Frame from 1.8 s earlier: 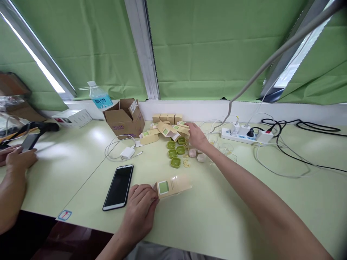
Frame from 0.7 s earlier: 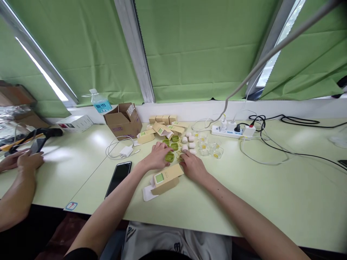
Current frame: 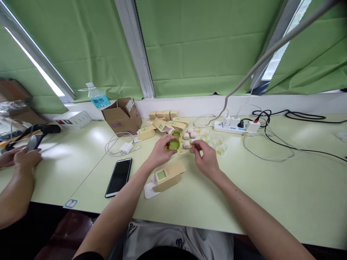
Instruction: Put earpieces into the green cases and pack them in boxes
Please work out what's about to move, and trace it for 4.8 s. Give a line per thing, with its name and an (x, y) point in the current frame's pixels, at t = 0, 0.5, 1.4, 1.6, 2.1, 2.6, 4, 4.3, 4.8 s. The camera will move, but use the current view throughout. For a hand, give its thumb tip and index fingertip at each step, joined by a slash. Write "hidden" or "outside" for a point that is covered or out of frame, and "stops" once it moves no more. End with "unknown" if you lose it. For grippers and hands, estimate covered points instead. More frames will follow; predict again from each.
green case base: (174, 145) (183, 154) (184, 154) (185, 155) (182, 148) (182, 149) (183, 151) (184, 149) (172, 139)
small yellow loop: (192, 147) (185, 152) hidden hidden (182, 149) hidden hidden hidden hidden
left hand: (177, 151)/(179, 140) (184, 162)/(183, 146) (183, 158)/(189, 146) (184, 158)/(190, 147) (178, 151)/(185, 139) (177, 153)/(184, 140) (180, 154)/(186, 145) (179, 152)/(186, 143) (169, 142)/(173, 132)
right hand: (193, 146)/(190, 146) (190, 151)/(185, 151) (192, 154)/(185, 157) (191, 155)/(184, 158) (194, 152)/(188, 149) (188, 157)/(181, 149) (187, 157)/(180, 153) (188, 155)/(181, 152) (202, 145)/(203, 143)

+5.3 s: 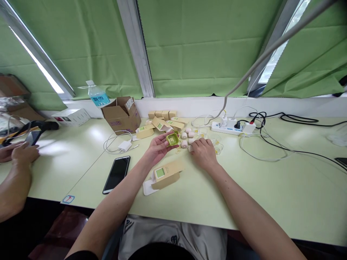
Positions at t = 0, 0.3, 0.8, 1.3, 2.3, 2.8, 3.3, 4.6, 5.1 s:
green case base: (172, 139) (175, 141) (180, 145) (181, 147) (183, 145) stops
white rounded earpiece: (191, 148) (192, 140) (188, 145) (188, 146) (189, 143) (189, 141) (188, 142) stops
left hand: (170, 142)/(173, 133) (172, 142)/(176, 135) (180, 147)/(181, 138) (184, 150)/(184, 141) (187, 150)/(185, 139) (187, 150)/(186, 139) stops
right hand: (194, 149)/(193, 148) (190, 142)/(192, 136) (184, 145)/(184, 144) (185, 146)/(184, 145) (186, 143)/(184, 140) stops

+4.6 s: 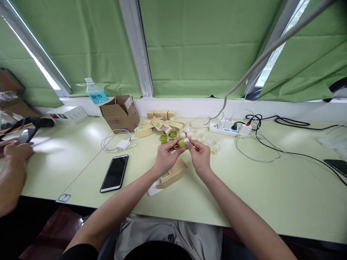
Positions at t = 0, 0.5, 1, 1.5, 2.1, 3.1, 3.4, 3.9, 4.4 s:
green case base: (182, 144) (180, 142) (177, 142) (171, 141) (172, 141) (181, 144) (187, 144) (192, 151) (190, 154)
white rounded earpiece: (187, 140) (185, 140) (182, 140) (171, 136) (173, 137) (187, 146) hidden hidden hidden
clear plastic case lid: hidden hidden hidden (201, 144) (202, 142) (188, 146) (187, 150) (192, 157) (190, 159)
left hand: (186, 148)/(184, 138) (184, 147)/(182, 137) (178, 144)/(179, 134) (169, 139)/(167, 130) (170, 140)/(169, 130) (185, 153)/(185, 136) (187, 157)/(189, 137) (173, 158)/(170, 155) (176, 179)/(174, 172)
right hand: (185, 141)/(183, 139) (184, 142)/(181, 139) (193, 138)/(187, 135) (211, 137)/(211, 134) (200, 146)/(203, 137) (182, 150)/(183, 139) (180, 149)/(184, 140) (189, 157)/(190, 149) (194, 156)/(193, 140)

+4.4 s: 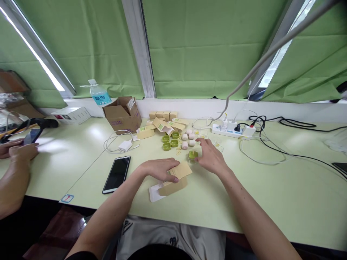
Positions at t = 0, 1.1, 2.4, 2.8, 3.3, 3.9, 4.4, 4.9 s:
tan cardboard box with green label: (175, 176) (177, 148) (190, 143) (188, 143) (189, 142) (188, 143) (181, 148) (177, 145)
left hand: (179, 181)/(177, 174) (173, 139)/(174, 136) (185, 155)/(181, 143) (184, 155)/(179, 144) (186, 155)/(181, 141) (184, 154)/(183, 141) (179, 147)/(174, 134) (182, 153)/(178, 146)
right hand: (197, 157)/(196, 142) (184, 164)/(177, 149) (192, 154)/(191, 143) (192, 156)/(189, 144) (188, 158)/(190, 145) (190, 154)/(190, 144) (195, 150)/(193, 142) (198, 156)/(196, 149)

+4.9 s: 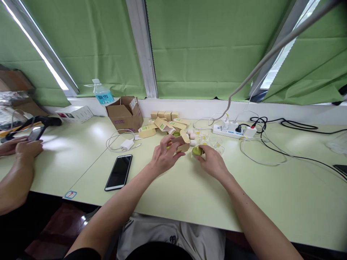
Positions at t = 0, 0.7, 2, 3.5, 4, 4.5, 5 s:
tan cardboard box with green label: (179, 144) (183, 150) (190, 152) (186, 153) (183, 152) (189, 151) (185, 122)
green case base: (197, 151) (197, 150) (188, 153) hidden hidden hidden hidden
clear plastic case lid: (197, 156) (187, 149) hidden hidden hidden hidden hidden
left hand: (183, 152)/(179, 145) (190, 162)/(191, 152) (191, 160)/(189, 147) (187, 159)/(184, 144) (185, 157)/(182, 142) (186, 157)/(186, 142) (185, 127)/(180, 116)
right hand: (199, 156)/(197, 149) (195, 158)/(196, 141) (197, 154)/(196, 138) (188, 157)/(194, 137) (185, 160)/(182, 143) (188, 155)/(192, 144) (192, 156)/(195, 142)

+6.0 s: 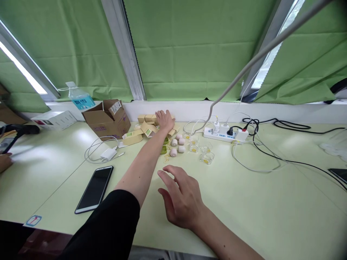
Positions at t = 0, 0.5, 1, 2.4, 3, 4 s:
tan cardboard box with green label: (147, 130) (147, 130) hidden (164, 159) (169, 157) (165, 158)
left hand: (174, 119)/(170, 114) (177, 123)/(175, 125) unknown
right hand: (164, 189)/(157, 172) (160, 195)/(165, 197) (160, 194)/(164, 195) (169, 180)/(173, 155) (171, 171)/(177, 153) (168, 176)/(172, 155)

